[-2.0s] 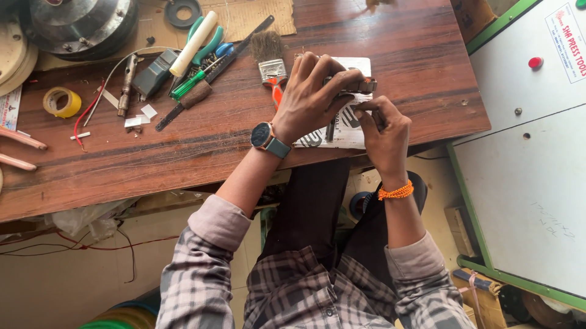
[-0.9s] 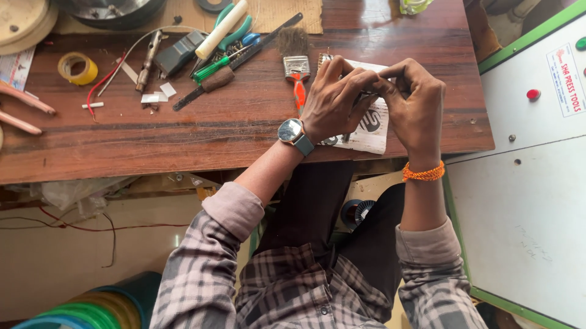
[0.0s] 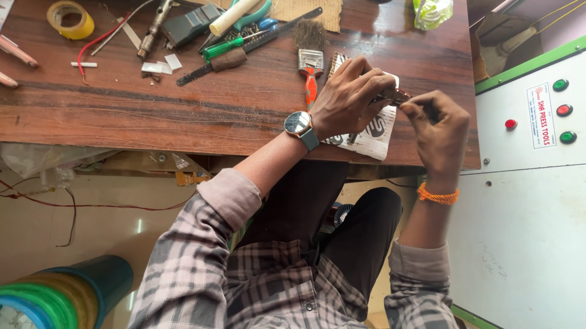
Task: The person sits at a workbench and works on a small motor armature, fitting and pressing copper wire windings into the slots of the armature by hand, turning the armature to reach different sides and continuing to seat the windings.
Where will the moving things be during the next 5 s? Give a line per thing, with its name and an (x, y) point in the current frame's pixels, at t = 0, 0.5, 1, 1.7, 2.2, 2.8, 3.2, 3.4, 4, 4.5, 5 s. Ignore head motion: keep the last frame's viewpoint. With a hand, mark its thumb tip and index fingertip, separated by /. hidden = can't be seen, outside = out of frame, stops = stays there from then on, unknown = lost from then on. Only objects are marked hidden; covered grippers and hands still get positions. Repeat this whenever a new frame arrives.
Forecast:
copper-wound motor armature: (365, 90) (365, 90) (371, 92) (366, 91) (367, 93) (361, 93) (359, 95) (355, 94) (349, 87) (342, 87) (345, 90)
left hand: (388, 104)/(393, 79) (388, 103)/(388, 82) (391, 116)/(397, 88) (375, 100)/(394, 80) (381, 106)/(397, 79) (371, 106)/(383, 65) (367, 110)/(377, 83) (360, 106)/(371, 95) (342, 100)/(363, 103) (335, 101)/(350, 104) (344, 112)/(357, 110)
right hand: (396, 104)/(405, 105) (387, 96)/(391, 92) (387, 131)/(389, 125) (400, 76)/(401, 80) (395, 73)/(397, 72) (374, 59)/(377, 62) (394, 102)/(397, 104) (385, 113)/(388, 112) (376, 107)/(378, 110) (372, 112)/(368, 111) (392, 99)/(383, 98)

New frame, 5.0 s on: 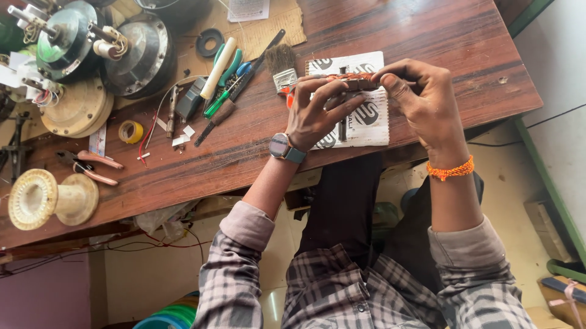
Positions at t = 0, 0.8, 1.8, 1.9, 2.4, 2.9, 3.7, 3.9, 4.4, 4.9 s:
copper-wound motor armature: (342, 86) (350, 86) (347, 86) (346, 85) (336, 85) (337, 84) (342, 89) (344, 89) (345, 89) (358, 92)
left hand: (353, 105)/(359, 99) (357, 98)/(354, 67) (353, 99)/(361, 94) (349, 101)/(358, 94) (325, 107)/(345, 94) (341, 121)/(367, 113) (336, 126)/(353, 96) (327, 117)/(357, 99) (342, 107)/(347, 73) (368, 103)/(369, 73)
right hand: (380, 77)/(375, 79) (382, 53)/(385, 52) (368, 109)/(371, 98) (371, 106)/(379, 88) (356, 93)/(360, 64) (359, 90)/(363, 65) (366, 93)/(368, 70) (367, 94)/(368, 71) (368, 95)/(374, 71) (413, 93)/(402, 93)

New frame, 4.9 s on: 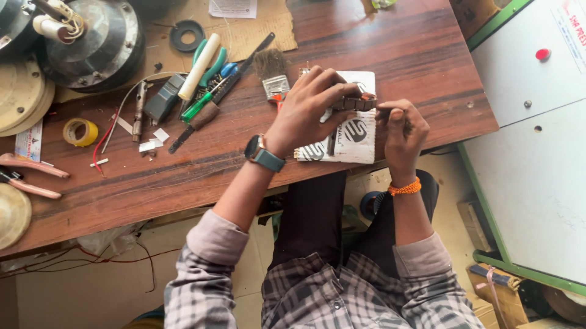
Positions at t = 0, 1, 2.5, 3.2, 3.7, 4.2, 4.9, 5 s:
copper-wound motor armature: (340, 102) (351, 98) (347, 88) (342, 94) (339, 92) stops
left hand: (352, 115)/(357, 87) (252, 124)/(256, 114) (356, 112)/(355, 110) (363, 102)/(363, 53) (354, 102)/(361, 74) (359, 104)/(362, 88) (363, 102)/(356, 65) (362, 102)/(357, 56)
right hand: (395, 109)/(381, 107) (404, 115)/(393, 115) (378, 80)/(386, 78) (369, 60)/(372, 60) (359, 105)/(363, 104) (368, 133)/(369, 132) (355, 44)/(358, 44) (361, 51)/(364, 51)

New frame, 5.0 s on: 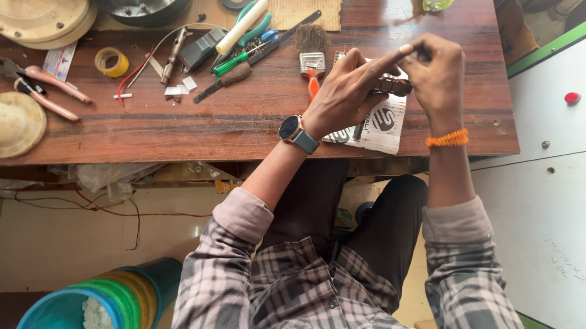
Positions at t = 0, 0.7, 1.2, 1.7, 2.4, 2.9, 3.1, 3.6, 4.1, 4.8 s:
left hand: (389, 101)/(399, 48) (389, 113)/(403, 82) (379, 98)/(390, 70) (389, 97)/(407, 49) (388, 113)/(405, 81) (377, 98)/(385, 80) (378, 99)/(386, 75) (389, 105)/(402, 62) (392, 116)/(406, 87) (391, 100)/(394, 72)
right hand: (399, 51)/(402, 51) (376, 128)/(379, 128) (410, 70)/(419, 78) (398, 56)/(403, 56) (377, 132)/(380, 134) (412, 73)/(418, 78) (399, 54)/(408, 57) (418, 93)/(425, 94) (387, 126)/(391, 126) (403, 67)/(410, 71)

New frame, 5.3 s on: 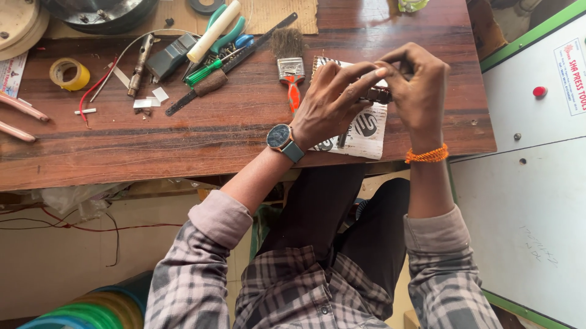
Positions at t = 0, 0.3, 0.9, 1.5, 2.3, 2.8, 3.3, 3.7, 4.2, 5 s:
left hand: (372, 107)/(379, 70) (369, 106)/(372, 59) (367, 110)/(383, 89) (364, 102)/(368, 89) (367, 102)/(378, 71) (359, 105)/(365, 74) (357, 100)/(360, 66) (362, 100)/(368, 67) (367, 118)/(377, 84) (362, 101)/(368, 69)
right hand: (378, 62)/(383, 63) (393, 89)/(400, 89) (370, 113)/(375, 114) (378, 137)/(385, 139) (380, 63)/(388, 67) (383, 79)/(391, 84) (371, 111)/(376, 114) (361, 116)/(362, 116) (348, 144)/(350, 145) (382, 75)/(390, 81)

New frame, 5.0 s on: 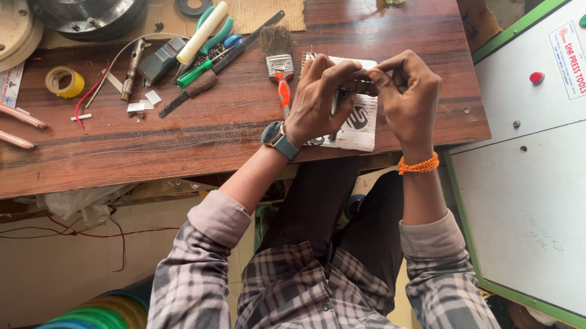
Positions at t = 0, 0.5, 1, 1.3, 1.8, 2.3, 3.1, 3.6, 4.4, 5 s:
left hand: (354, 95)/(356, 62) (356, 95)/(360, 58) (358, 96)/(349, 44) (352, 94)/(347, 42) (355, 110)/(360, 70) (355, 93)/(359, 72) (375, 104)/(367, 88) (355, 95)/(359, 84) (356, 101)/(354, 63) (354, 101)/(358, 60)
right hand: (371, 67)/(380, 73) (365, 55)/(372, 57) (381, 76)/(389, 80) (370, 96)/(376, 98) (344, 125)/(346, 124) (364, 109)/(370, 111) (370, 134)/(373, 132) (376, 79)/(385, 85) (377, 70)/(382, 71) (359, 109)/(362, 109)

